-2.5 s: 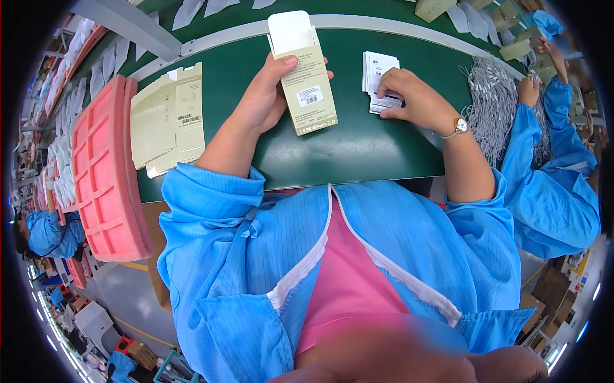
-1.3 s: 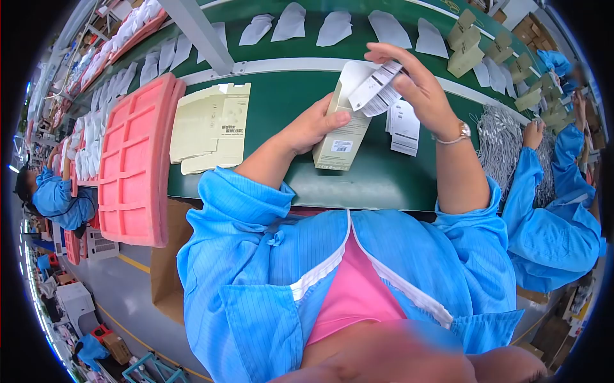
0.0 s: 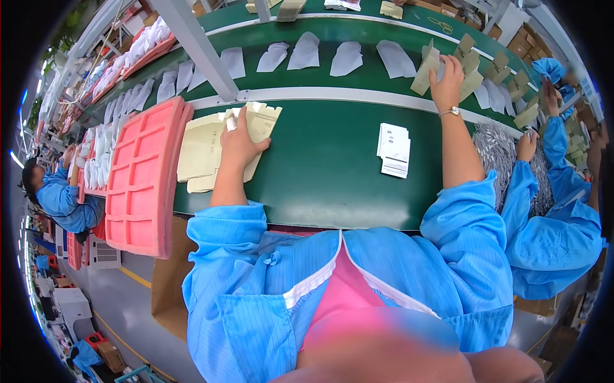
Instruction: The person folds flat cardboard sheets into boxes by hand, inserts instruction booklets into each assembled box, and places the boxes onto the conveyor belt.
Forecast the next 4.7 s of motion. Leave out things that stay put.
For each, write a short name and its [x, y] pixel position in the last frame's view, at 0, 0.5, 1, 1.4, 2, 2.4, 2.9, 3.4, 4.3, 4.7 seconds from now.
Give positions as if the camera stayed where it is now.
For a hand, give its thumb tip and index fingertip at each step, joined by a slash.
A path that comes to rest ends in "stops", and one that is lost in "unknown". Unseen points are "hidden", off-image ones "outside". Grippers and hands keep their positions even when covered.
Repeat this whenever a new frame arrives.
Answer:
beige cardboard box: [253, 136] [338, 120] [332, 125] [321, 128] [322, 124] [315, 121] [336, 135] [369, 63] [416, 76] [416, 76]
beige cardboard box: hidden [238, 144] [238, 144] [238, 144] [238, 144] [238, 144] [238, 144] [238, 144] [341, 110] [345, 120]
white instruction booklet: [395, 146] [395, 146] [395, 146] [395, 146] [395, 146] [395, 146] [402, 119] hidden hidden hidden
left hand: [266, 140]/[247, 106] [341, 163]/[316, 88] [348, 150]/[332, 99] [343, 152]/[327, 101] [344, 153]/[311, 90] [308, 104]/[334, 107] [340, 143]/[344, 124] [275, 127]/[243, 91] [339, 126]/[319, 81] [349, 137]/[330, 99]
right hand: [432, 69]/[438, 58] [342, 131]/[346, 78] [353, 118]/[355, 83] [341, 118]/[331, 96] [348, 132]/[346, 97] [373, 171]/[365, 138] [412, 122]/[408, 111] [389, 70]/[394, 68] [355, 115]/[361, 101] [365, 112]/[358, 91]

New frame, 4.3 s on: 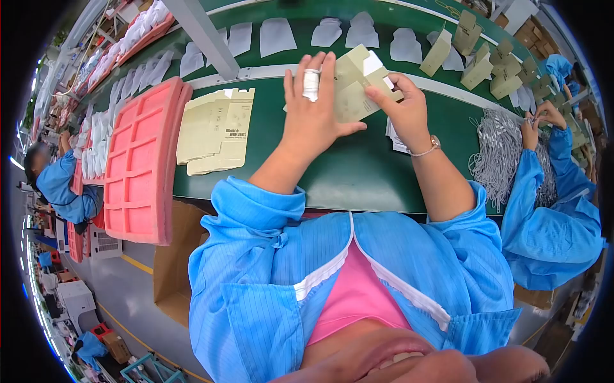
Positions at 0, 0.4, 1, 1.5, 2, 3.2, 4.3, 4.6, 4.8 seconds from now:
beige cardboard box: [353, 86] [359, 96] [356, 108] [377, 90] [346, 105] [447, 64] stops
beige cardboard box: [230, 129] [230, 129] [230, 129] [230, 129] [230, 129] [284, 88] [368, 125] [364, 124] [365, 117]
white instruction booklet: [395, 136] [395, 136] [395, 136] [395, 136] [403, 123] hidden hidden hidden hidden
left hand: [350, 103]/[332, 55] [360, 115]/[343, 74] [362, 121]/[352, 92] [356, 102]/[319, 68] [345, 94]/[344, 87] [295, 99]/[262, 54] [364, 142]/[356, 101] [363, 142]/[353, 94] [372, 127]/[340, 74]
right hand: [367, 93]/[373, 78] [381, 89]/[372, 68] [366, 108]/[351, 90] [376, 132]/[386, 90] [412, 147]/[406, 135] [377, 88]/[395, 48] [383, 128]/[362, 110] [367, 131]/[357, 102] [378, 133]/[387, 86]

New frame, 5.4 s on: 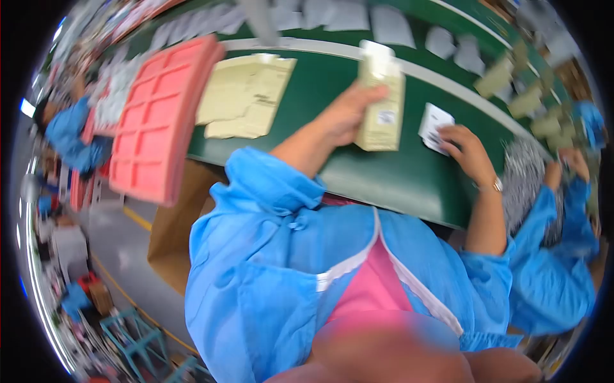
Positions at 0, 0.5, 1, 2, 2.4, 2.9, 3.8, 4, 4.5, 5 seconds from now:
beige cardboard box: [381, 103] [390, 115] [452, 47] [516, 86] stops
beige cardboard box: [261, 96] [261, 96] [248, 82] [395, 120] [375, 127] [383, 129] [357, 104] [384, 124] [476, 58] [504, 73]
beige cardboard box: hidden hidden hidden [259, 96] [259, 96] [259, 96] [259, 96] [259, 96] [268, 85] [274, 63]
white instruction booklet: [436, 127] [423, 116] hidden hidden hidden hidden hidden hidden hidden hidden
white instruction booklet: hidden hidden [439, 126] hidden hidden hidden [436, 122] [445, 104] hidden hidden
left hand: [384, 87]/[395, 88] [403, 148]/[402, 92] [282, 85]/[255, 50] [398, 154]/[404, 81] [393, 142]/[402, 105] [392, 145]/[402, 89] [389, 104]/[380, 82] [394, 138]/[395, 103] [292, 92]/[266, 56] [288, 64]/[254, 34]
right hand: [445, 147]/[442, 135] [411, 110]/[405, 99] [462, 51]/[464, 44] [431, 129]/[437, 74] [429, 116]/[418, 75] [409, 118]/[415, 83] [451, 132]/[448, 126] [465, 106]/[458, 95] [465, 60]/[469, 59] [465, 56]/[490, 45]

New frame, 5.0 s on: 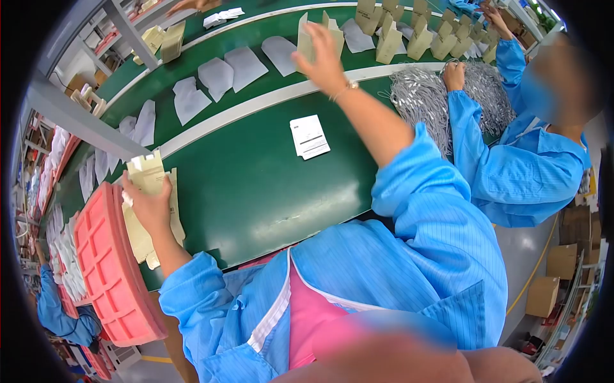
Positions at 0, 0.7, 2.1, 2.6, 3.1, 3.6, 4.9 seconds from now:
beige cardboard box: [152, 187] [210, 185] [196, 163] [239, 158] [294, 54] [254, 78] [254, 78]
beige cardboard box: hidden [161, 217] [161, 217] [161, 217] [159, 201] [175, 174] [214, 163]
white instruction booklet: [309, 136] [309, 136] [308, 136] [269, 121] hidden hidden hidden
left hand: [164, 177]/[125, 170] [220, 193]/[198, 170] [201, 148]/[208, 138] [265, 169]/[242, 140] [176, 192]/[142, 179] [188, 165]/[149, 148] [211, 160]/[190, 137]
right hand: [292, 54]/[306, 26] [234, 189]/[209, 158] [320, 160]/[304, 143] [262, 134]/[256, 123] [301, 50]/[303, 45] [227, 154]/[218, 113] [249, 152]/[240, 126]

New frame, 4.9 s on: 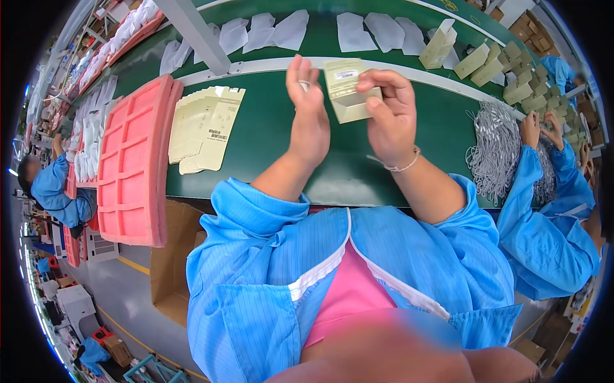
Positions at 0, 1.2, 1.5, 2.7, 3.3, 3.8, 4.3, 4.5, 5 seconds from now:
beige cardboard box: [350, 91] [364, 42] [421, 42] [478, 64] stops
beige cardboard box: [216, 129] [216, 129] [217, 113] [327, 113] [342, 100] [316, 86] [340, 94] [352, 105] [356, 31]
white instruction booklet: hidden [393, 121] [393, 121] [393, 121] [393, 121] [393, 121] [398, 99] [371, 95] hidden
left hand: [324, 90]/[304, 60] [295, 100]/[269, 60] [241, 107]/[214, 81] [332, 116]/[340, 88] [314, 85]/[313, 58] [315, 79]/[312, 75] [347, 110]/[329, 85] [356, 126]/[339, 91] [239, 96]/[207, 80]
right hand: [370, 101]/[374, 74] [384, 52]/[386, 43] [426, 44]/[431, 39] [354, 110]/[339, 72] [365, 103]/[364, 79] [388, 129]/[385, 101] [419, 95]/[417, 86] [383, 88]/[381, 78] [375, 27]/[380, 24]

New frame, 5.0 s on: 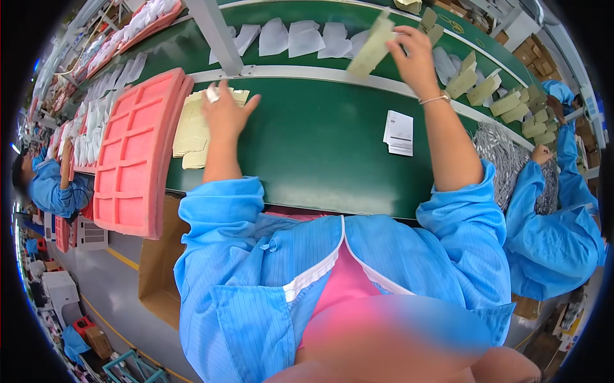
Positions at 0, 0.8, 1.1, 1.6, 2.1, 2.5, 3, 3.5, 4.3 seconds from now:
beige cardboard box: [372, 46] [398, 53] [399, 53] [422, 52] [431, 57] [438, 57] stops
beige cardboard box: [217, 120] [217, 120] [217, 120] [217, 102] [246, 76] [355, 74] [340, 98] stops
right hand: [388, 44]/[393, 41] [400, 51]/[409, 37] [395, 50]/[402, 38] [422, 47]/[429, 41] [421, 46]/[442, 30] [358, 102]/[356, 69] [354, 112]/[356, 72] [359, 113]/[354, 69] [366, 109]/[366, 62]

